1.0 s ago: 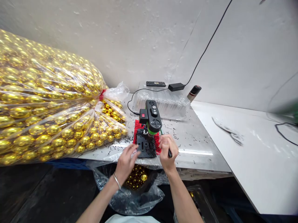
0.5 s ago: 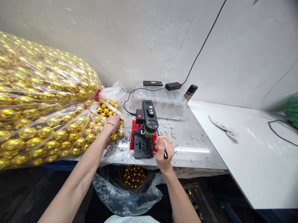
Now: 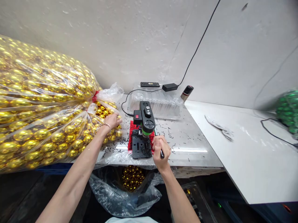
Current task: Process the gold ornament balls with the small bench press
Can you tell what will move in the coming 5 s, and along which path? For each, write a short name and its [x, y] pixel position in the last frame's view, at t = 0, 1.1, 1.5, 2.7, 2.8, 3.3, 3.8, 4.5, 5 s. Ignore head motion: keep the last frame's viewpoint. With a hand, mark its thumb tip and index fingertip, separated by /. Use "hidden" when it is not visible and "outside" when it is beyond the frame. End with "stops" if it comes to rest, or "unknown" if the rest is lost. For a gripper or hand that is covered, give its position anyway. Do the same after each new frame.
gold ornament ball: hidden hidden hidden [132, 182] [131, 173] [134, 148] [141, 143] stops
left hand: [120, 121]/[118, 118] [143, 145]/[142, 139] [144, 146]/[143, 140] [136, 178]/[137, 170] [135, 171]/[136, 163] [137, 145]/[134, 141] [143, 145]/[142, 138] [144, 146]/[143, 140] [145, 146]/[144, 140]
right hand: [158, 142]/[153, 150] [159, 140]/[155, 149] [155, 148]/[151, 153] [158, 141]/[155, 150] [159, 141]/[155, 150] [157, 142]/[154, 149] [157, 143]/[154, 151] [157, 147]/[152, 153] [156, 150]/[151, 153]

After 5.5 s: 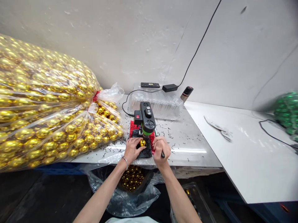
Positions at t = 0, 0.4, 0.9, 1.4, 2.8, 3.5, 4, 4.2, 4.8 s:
gold ornament ball: [142, 142] [141, 173] hidden hidden hidden hidden hidden hidden hidden
gold ornament ball: hidden hidden hidden hidden [131, 144] [143, 143] stops
left hand: [145, 146]/[144, 139] [143, 179]/[144, 166] [118, 124]/[116, 122] [120, 121]/[118, 120] [132, 143]/[132, 142] [145, 145]/[143, 139] stops
right hand: [159, 143]/[155, 150] [159, 139]/[155, 148] [158, 141]/[155, 149] [158, 142]/[154, 150] [158, 142]/[154, 150] [158, 143]/[154, 150] [156, 148]/[151, 153] [157, 149]/[151, 152] [161, 139]/[157, 147]

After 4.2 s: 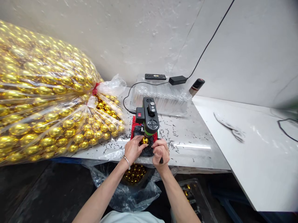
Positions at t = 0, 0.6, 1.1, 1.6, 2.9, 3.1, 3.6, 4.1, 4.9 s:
black press lever handle: [161, 159] [171, 153] [167, 156] [166, 156] [157, 158] [163, 159] [167, 156] [166, 156] [164, 156]
gold ornament ball: hidden hidden [127, 191] [135, 146] [144, 140] [145, 141] hidden hidden hidden
left hand: [147, 144]/[145, 137] [147, 143]/[145, 136] [136, 174]/[137, 181] [138, 145]/[137, 141] [147, 144]/[146, 138] [148, 143]/[146, 137] [138, 167]/[138, 157] [118, 119]/[116, 117] [113, 100]/[114, 104]
right hand: [160, 150]/[154, 153] [165, 141]/[160, 149] [163, 142]/[158, 151] [162, 143]/[157, 152] [157, 151]/[152, 154] [161, 147]/[155, 153] [162, 143]/[157, 152] stops

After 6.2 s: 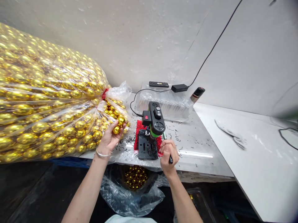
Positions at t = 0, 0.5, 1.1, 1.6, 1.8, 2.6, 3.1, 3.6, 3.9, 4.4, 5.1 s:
black press lever handle: [170, 159] [176, 152] [174, 155] [165, 161] [161, 159] [171, 157] [171, 158] [170, 159] [170, 159] [167, 160] [163, 161]
gold ornament ball: [121, 122] [142, 145] [148, 143] [149, 144] [148, 144] hidden hidden hidden hidden hidden hidden
gold ornament ball: [116, 129] [136, 151] hidden hidden hidden [134, 188] [134, 157] [145, 142] [147, 143] stops
left hand: [118, 122]/[119, 121] [143, 144]/[141, 141] [150, 146]/[149, 140] [150, 147]/[149, 140] [150, 147]/[149, 141] [136, 177]/[140, 179] [135, 156]/[136, 150] [148, 145]/[145, 139] [149, 146]/[148, 139] [151, 147]/[149, 140] [151, 147]/[149, 140]
right hand: [166, 147]/[161, 154] [170, 139]/[166, 149] [168, 144]/[164, 151] [164, 151]/[158, 155] [161, 153]/[156, 156] [167, 145]/[163, 155] [167, 146]/[163, 154] [166, 147]/[162, 155] [165, 147]/[162, 155] [164, 150]/[159, 155] [163, 152]/[158, 156]

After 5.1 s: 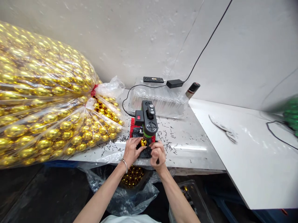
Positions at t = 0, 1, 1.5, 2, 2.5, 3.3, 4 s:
black press lever handle: [157, 160] [166, 154] [165, 156] [165, 156] [164, 156] [164, 157] [159, 161]
gold ornament ball: hidden hidden hidden [121, 132] [133, 144] [141, 141] [143, 142]
gold ornament ball: hidden hidden hidden [113, 142] [126, 151] hidden hidden
left hand: [145, 145]/[144, 138] [119, 119]/[117, 115] [119, 116]/[117, 112] [118, 132]/[122, 125] [134, 141]/[134, 141] [143, 144]/[142, 137] [146, 144]/[144, 139]
right hand: [157, 151]/[152, 155] [161, 144]/[157, 153] [160, 144]/[156, 153] [160, 145]/[156, 154] [160, 145]/[156, 153] [160, 145]/[156, 153] [158, 151]/[152, 155]

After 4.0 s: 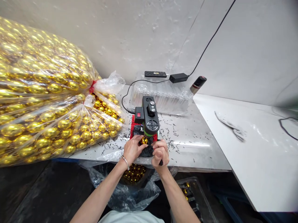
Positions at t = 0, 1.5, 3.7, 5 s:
black press lever handle: [161, 161] [168, 153] [160, 143] [162, 161]
gold ornament ball: [144, 141] [133, 152] [183, 189] hidden
gold ornament ball: hidden hidden [135, 149] [145, 140]
left hand: [147, 143]/[146, 137] [136, 156]/[133, 149] [134, 147]/[137, 145] [147, 142]/[145, 137]
right hand: [159, 152]/[153, 155] [159, 147]/[158, 145] [189, 180]/[184, 178] [157, 153]/[155, 156]

